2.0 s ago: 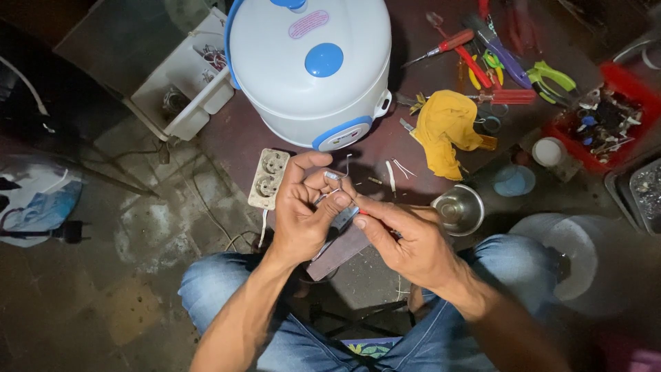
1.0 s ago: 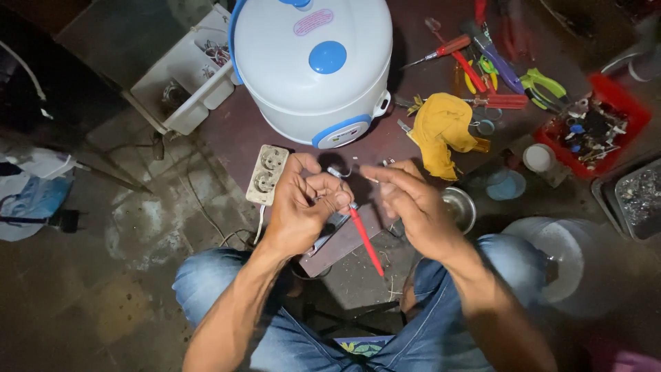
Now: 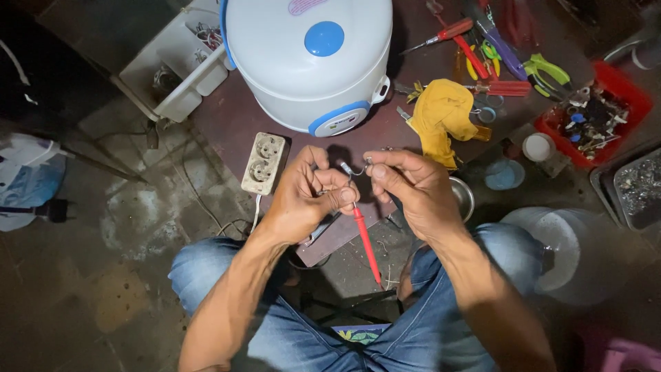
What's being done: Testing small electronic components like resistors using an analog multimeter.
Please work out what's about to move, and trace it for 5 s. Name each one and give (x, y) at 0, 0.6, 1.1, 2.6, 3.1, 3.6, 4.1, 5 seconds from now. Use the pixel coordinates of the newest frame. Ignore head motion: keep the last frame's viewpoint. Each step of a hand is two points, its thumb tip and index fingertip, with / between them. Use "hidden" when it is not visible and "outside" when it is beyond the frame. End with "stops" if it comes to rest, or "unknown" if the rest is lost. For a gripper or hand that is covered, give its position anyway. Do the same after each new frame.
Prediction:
red multimeter probe: (367, 243) (343, 228) (348, 197) (393, 185) (397, 179) (371, 179) (373, 172) (375, 178)
black multimeter probe: (397, 204) (383, 205) (372, 207) (403, 191) (404, 190) (401, 199) hidden hidden
small white component with bent leads: (346, 168) (338, 160) (324, 149) hidden hidden (384, 156) stops
small metal component with yellow band: hidden hidden hidden (351, 174) (353, 165) (336, 162) (353, 168) (346, 167)
left hand: (350, 193)/(329, 165) (334, 183)/(314, 154) (333, 170)/(305, 149) (321, 160)/(356, 135) (339, 162)/(353, 150) (339, 165)/(340, 150) (355, 183)/(358, 163) (346, 173)/(351, 164)
right hand: (377, 168)/(370, 154) (370, 170)/(363, 156) (343, 216)/(344, 203) (368, 179)/(365, 168) (373, 179)/(368, 168) (371, 186)/(363, 165) (374, 178)/(369, 163) (374, 182)/(365, 167)

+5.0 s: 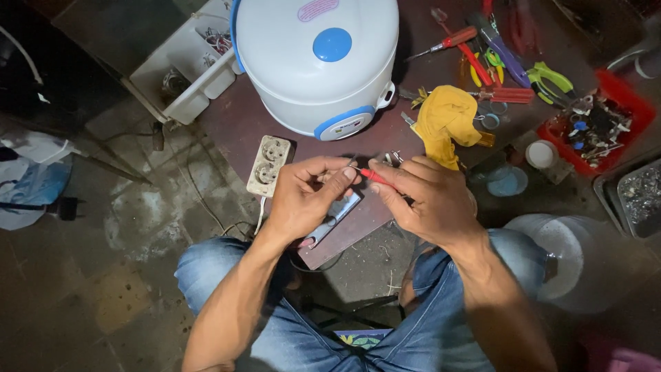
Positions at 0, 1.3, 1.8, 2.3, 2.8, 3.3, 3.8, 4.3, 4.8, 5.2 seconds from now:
red multimeter probe: (378, 179) (375, 178) (374, 159) (388, 159) (389, 157) (385, 156) (386, 156) (392, 145) (408, 163) (425, 143)
black multimeter probe: hidden hidden (386, 190) (377, 181) (376, 181) (374, 182) (374, 183) (401, 180) (426, 177) (438, 156)
small metal component with yellow band: (349, 167) (342, 164) (343, 158) (345, 152) (346, 146) (345, 144) (345, 144) (361, 167) (377, 191) (405, 172)
left hand: (350, 173)/(354, 165) (343, 167)/(352, 178) (345, 159)/(355, 161) (343, 156)/(354, 163) (342, 157)/(354, 162) (341, 153)/(353, 159) (342, 154)/(353, 160) (340, 152)/(349, 152) (380, 193)/(383, 190) (360, 172)/(359, 166)
right hand: (377, 183)/(368, 168) (369, 186)/(373, 156) (358, 186)/(347, 177) (342, 182)/(348, 153) (340, 179)/(343, 152) (344, 179)/(338, 153) (343, 180)/(334, 156) (393, 155)/(397, 145) (383, 179)/(386, 174) (409, 160)/(422, 169)

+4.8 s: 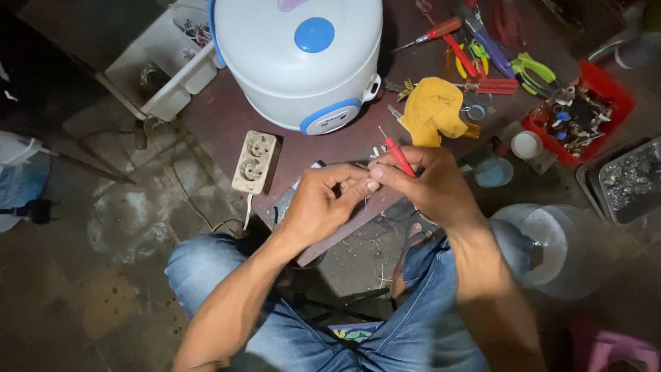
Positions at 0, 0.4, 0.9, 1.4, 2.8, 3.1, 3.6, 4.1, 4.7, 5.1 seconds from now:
red multimeter probe: (399, 157) (415, 137) (415, 150) (406, 165) (395, 183) (401, 187) (411, 189) stops
black multimeter probe: (417, 170) (429, 150) (428, 169) (418, 182) (410, 197) (414, 204) (421, 204) stops
small metal component with yellow band: (369, 186) (396, 166) (376, 173) (371, 181) (344, 171) (349, 177) (355, 182) stops
left hand: (372, 187)/(375, 185) (351, 167)/(350, 161) (363, 194)/(366, 184) (356, 207)/(361, 194) (338, 176)/(342, 167) (339, 185)/(341, 172) (347, 186)/(349, 183) stops
right hand: (375, 173)/(377, 169) (400, 154)/(413, 163) (385, 161)/(386, 157) (376, 173)/(378, 173) (360, 187)/(363, 182) (367, 178)/(369, 184) (376, 181)/(379, 186) stops

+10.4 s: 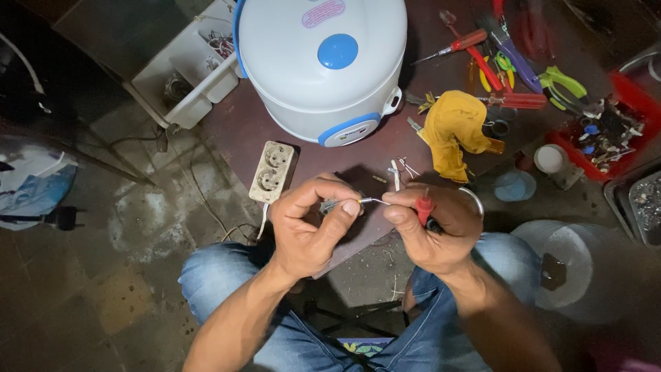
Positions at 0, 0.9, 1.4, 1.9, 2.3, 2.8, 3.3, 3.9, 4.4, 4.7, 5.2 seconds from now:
red multimeter probe: (423, 210) (422, 209) (421, 211) (421, 211) (422, 211) (422, 212) (461, 170) (403, 179) (399, 179) stops
black multimeter probe: (434, 226) (433, 227) (432, 228) (433, 228) (433, 227) (433, 228) (460, 196) hidden hidden hidden hidden
small metal component with yellow band: (366, 200) (365, 206) (364, 202) (365, 201) (365, 200) (366, 200) (330, 168) (204, 146) (210, 149) (212, 150) (217, 150)
left hand: (354, 201)/(358, 202) (353, 208)/(355, 207) (352, 203)/(354, 206) (354, 203)/(356, 206) (353, 200)/(358, 202) (355, 200)/(357, 203) (314, 177)/(317, 179) (191, 163)/(196, 162) (198, 164)/(207, 163) (202, 165)/(208, 165) (210, 164)/(211, 165)
right hand: (386, 205)/(391, 204) (389, 205)/(393, 205) (388, 204)/(391, 206) (387, 205)/(390, 205) (387, 207)/(389, 205) (386, 208)/(392, 203) (430, 164)/(424, 187) (394, 194)/(397, 185) (395, 186)/(393, 183) stops

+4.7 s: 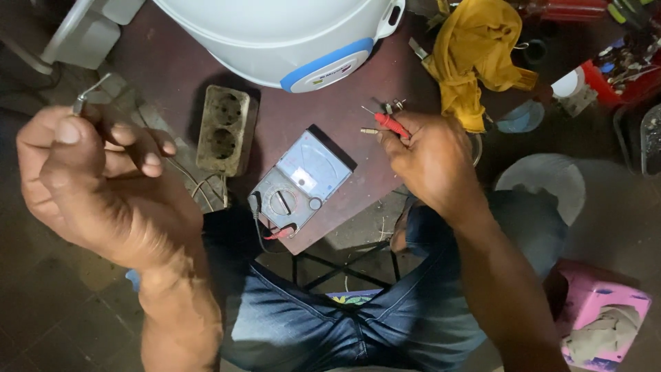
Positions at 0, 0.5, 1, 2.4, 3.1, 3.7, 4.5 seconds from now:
small metal component with yellow band: (80, 104) (90, 105) (122, 101) (306, 153) (309, 157) (315, 160) (305, 148)
left hand: (65, 133)/(79, 133) (79, 131)/(84, 131) (107, 129)/(104, 126) (291, 160)/(298, 160) (294, 161)/(301, 161) (298, 162)/(307, 159) (290, 151)/(295, 148)
right hand: (386, 139)/(386, 137) (385, 140)/(384, 138) (383, 138)/(385, 137) (381, 149)/(387, 150) (379, 148)/(386, 148) (377, 147)/(382, 148) (380, 146)/(390, 143)

